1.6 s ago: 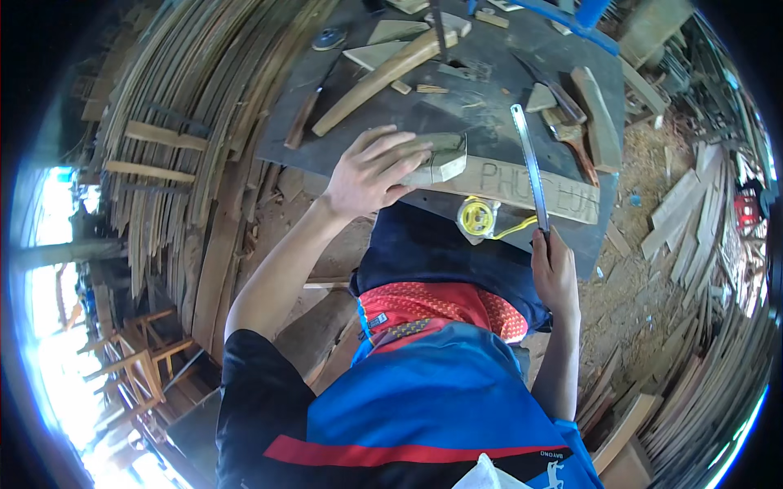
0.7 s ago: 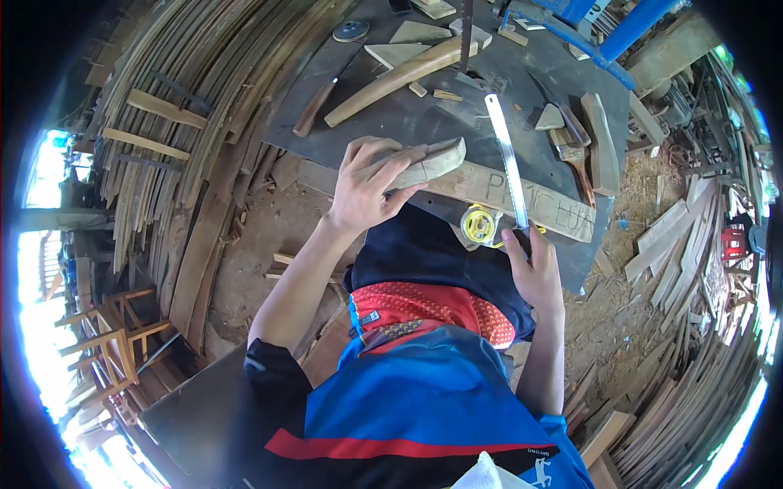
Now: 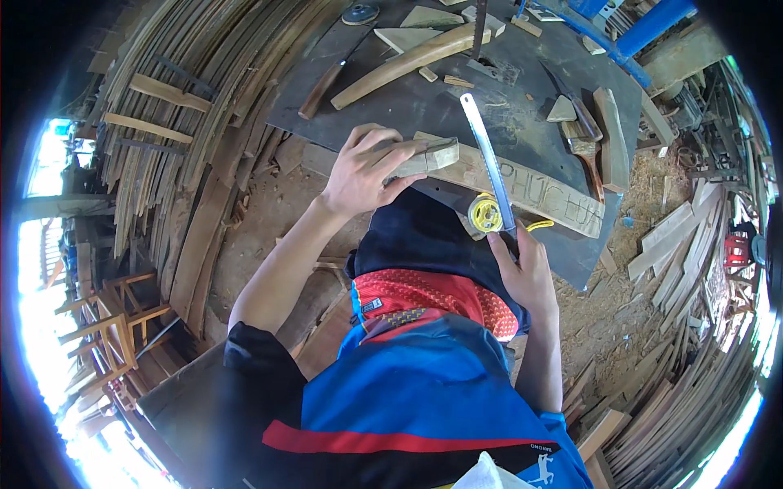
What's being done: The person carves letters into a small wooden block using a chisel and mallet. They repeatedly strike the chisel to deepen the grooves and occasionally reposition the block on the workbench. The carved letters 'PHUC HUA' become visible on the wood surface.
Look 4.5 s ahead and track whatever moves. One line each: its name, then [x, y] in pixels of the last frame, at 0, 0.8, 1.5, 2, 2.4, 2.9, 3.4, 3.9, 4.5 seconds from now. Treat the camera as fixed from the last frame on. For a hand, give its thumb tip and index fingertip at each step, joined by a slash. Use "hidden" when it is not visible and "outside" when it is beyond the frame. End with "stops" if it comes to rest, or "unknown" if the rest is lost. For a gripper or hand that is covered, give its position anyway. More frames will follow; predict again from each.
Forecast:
small wooden block with pencil marks: [426, 156] [417, 128] [456, 100] [472, 111] [469, 104] [465, 101] [471, 102] [467, 103] [459, 104]
thin metal saw blade: [489, 163] [454, 163] [485, 135] [489, 117] [500, 183] [513, 140] [487, 111] [484, 103] [498, 136]
left hand: [418, 176]/[420, 145] [418, 139]/[404, 121] [456, 110]/[443, 90] [474, 116]/[459, 97] [474, 106]/[455, 89] [466, 108]/[446, 92] [470, 107]/[456, 91] [470, 104]/[452, 88] [466, 94]/[446, 79]
right hand: [493, 234]/[500, 225] [467, 240]/[483, 233] [497, 205]/[508, 212] [498, 174]/[507, 183] [512, 230]/[522, 228] [522, 186]/[529, 197] [500, 160]/[508, 169] [496, 155]/[502, 162] [513, 196]/[517, 203]

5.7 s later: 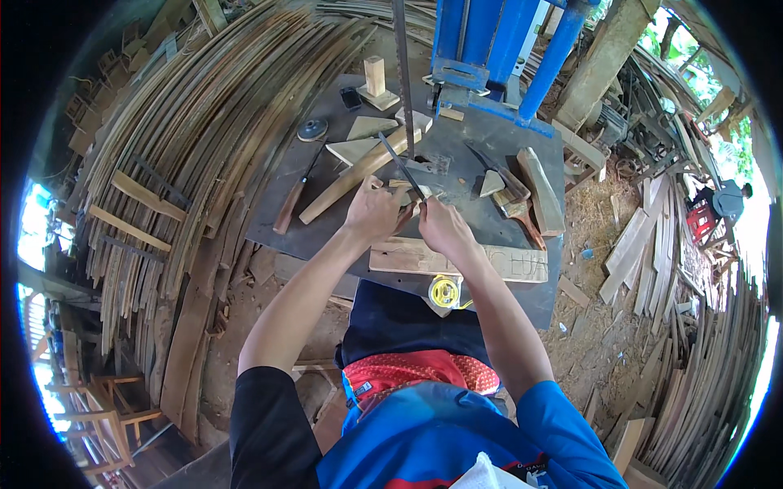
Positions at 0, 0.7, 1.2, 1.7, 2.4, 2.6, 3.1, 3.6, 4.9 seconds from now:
thin metal saw blade: [401, 166] [408, 168] [408, 168] [409, 171] [429, 197] [412, 177] [409, 165] [443, 221] [478, 238]
left hand: [410, 211]/[399, 192] [409, 208]/[401, 184] [410, 206]/[398, 188] [407, 193]/[389, 186] [406, 202]/[391, 186] [411, 198]/[395, 185] [410, 191]/[394, 184] [417, 194]/[397, 185] [414, 186]/[394, 178]
right hand: [424, 208]/[430, 210] [424, 211]/[430, 218] [423, 216]/[427, 217] [421, 216]/[427, 217] [438, 230]/[445, 237] [427, 213]/[434, 221] [422, 206]/[426, 216] [459, 271]/[466, 279] [489, 293]/[491, 300]

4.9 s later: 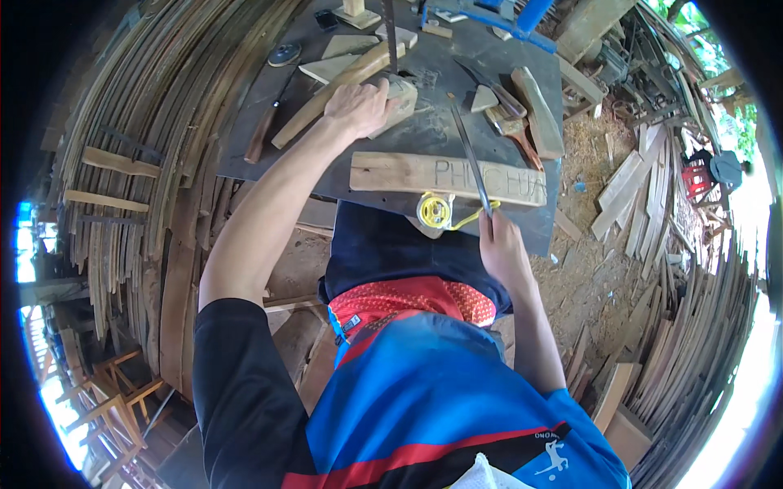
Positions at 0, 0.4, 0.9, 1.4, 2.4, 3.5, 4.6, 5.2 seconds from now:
small wooden block with pencil marks: [395, 101] [399, 103] [399, 103] [399, 103] [396, 99] [399, 102] [403, 128] [396, 157]
thin metal saw blade: [470, 153] [394, 77] [390, 71] [388, 72] [459, 120] [382, 67] [458, 110] [479, 169]
left hand: [398, 99]/[375, 93] [397, 101]/[376, 98] [396, 100]/[374, 97] [393, 103]/[375, 99] [396, 99]/[377, 92] [393, 98]/[373, 94] [386, 146]/[387, 119] [383, 197]/[391, 172]
right hand: [483, 213]/[485, 221] [419, 115]/[425, 126] [409, 109]/[415, 121] [411, 106]/[418, 120] [481, 172]/[485, 184] [407, 99]/[417, 112] [469, 169]/[474, 182] [487, 223]/[495, 234]

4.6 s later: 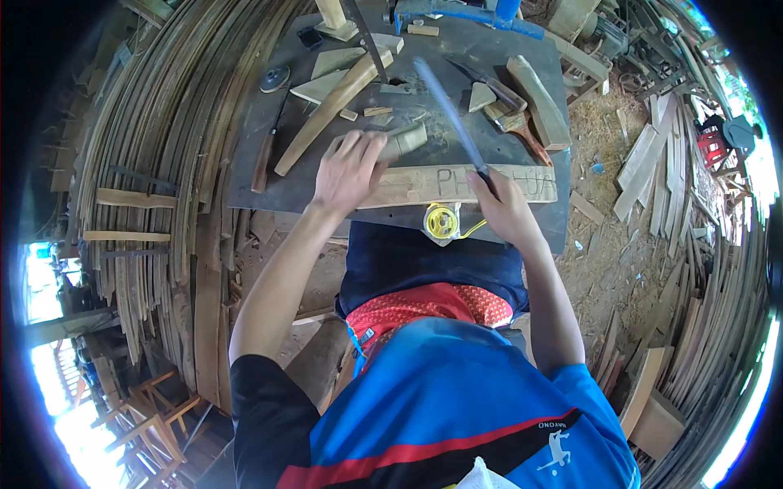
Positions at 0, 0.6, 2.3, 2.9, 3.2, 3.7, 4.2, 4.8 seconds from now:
small wooden block with pencil marks: [399, 142] [396, 173] [398, 172] [405, 171] stops
thin metal saw blade: [453, 115] [484, 172] [452, 197] [421, 182] [403, 164] [398, 170] [399, 172] [412, 188]
left hand: [386, 162]/[382, 135] [391, 213]/[394, 188] [417, 207]/[401, 176] [373, 138]/[373, 138] [378, 134]/[375, 146] [365, 133]/[363, 140] [361, 123]/[363, 145] [369, 122]/[372, 151]
right hand: [472, 176]/[480, 187] [497, 228]/[508, 238] [477, 252]/[489, 245] [445, 232]/[456, 229] [429, 213]/[442, 212] [431, 220]/[438, 221] [431, 221]/[441, 223] [441, 235]/[451, 238]

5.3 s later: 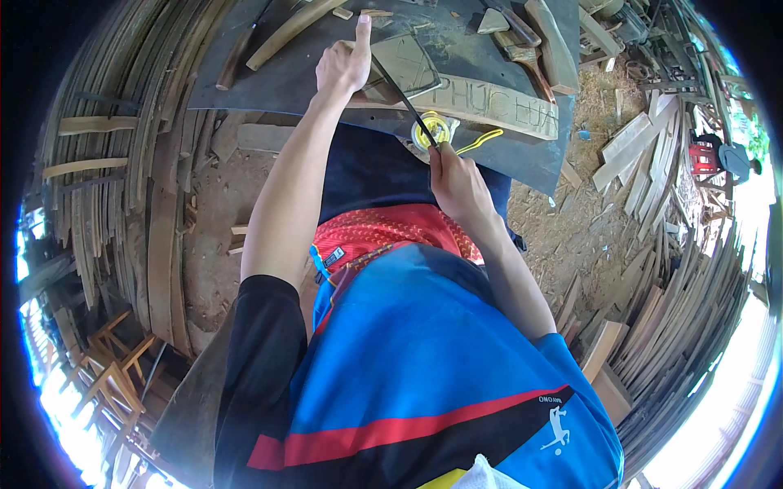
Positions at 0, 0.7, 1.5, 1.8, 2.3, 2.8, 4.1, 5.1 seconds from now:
thin metal saw blade: [405, 100] [415, 111] [416, 103] [422, 109] [426, 118] [433, 121] [456, 120] [449, 128]
left hand: [367, 19]/[363, 57] [365, 22]/[350, 53] [366, 25]/[356, 51] [371, 25]/[360, 56] [366, 33]/[356, 29] [381, 25]/[369, 57] [395, 34]/[391, 55] [391, 27]/[387, 60]
right hand: [432, 155]/[442, 161] [444, 170]/[455, 176] [438, 162]/[446, 168] [446, 169]/[451, 174] [449, 177]/[457, 188] [453, 182]/[463, 191] [474, 183]/[481, 186] [472, 184]/[476, 191]

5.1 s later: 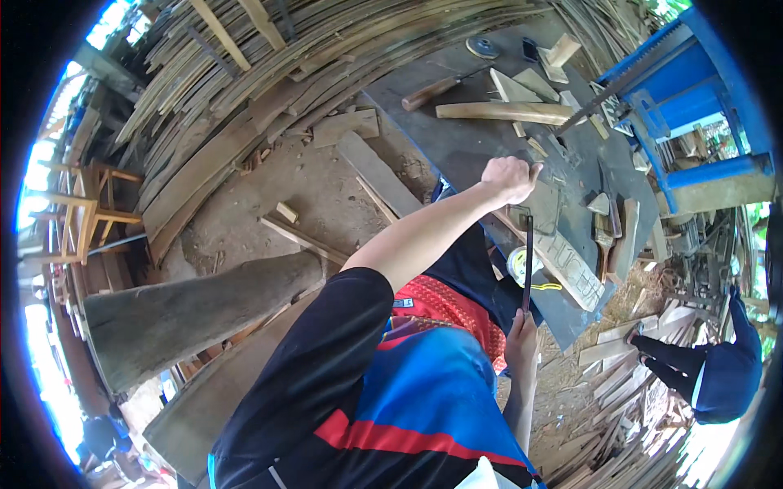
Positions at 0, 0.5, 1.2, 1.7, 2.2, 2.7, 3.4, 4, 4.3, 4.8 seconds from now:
thin metal saw blade: [529, 263] [530, 272] [526, 266] [544, 267] [537, 261] [543, 262] [532, 260] [531, 260] [530, 259] [528, 274]
left hand: [541, 166]/[518, 185] [540, 167]/[514, 183] [538, 166]/[512, 185] [538, 166]/[513, 183] [520, 188]/[534, 178] [523, 215]/[541, 166] [515, 237]/[534, 174] stops

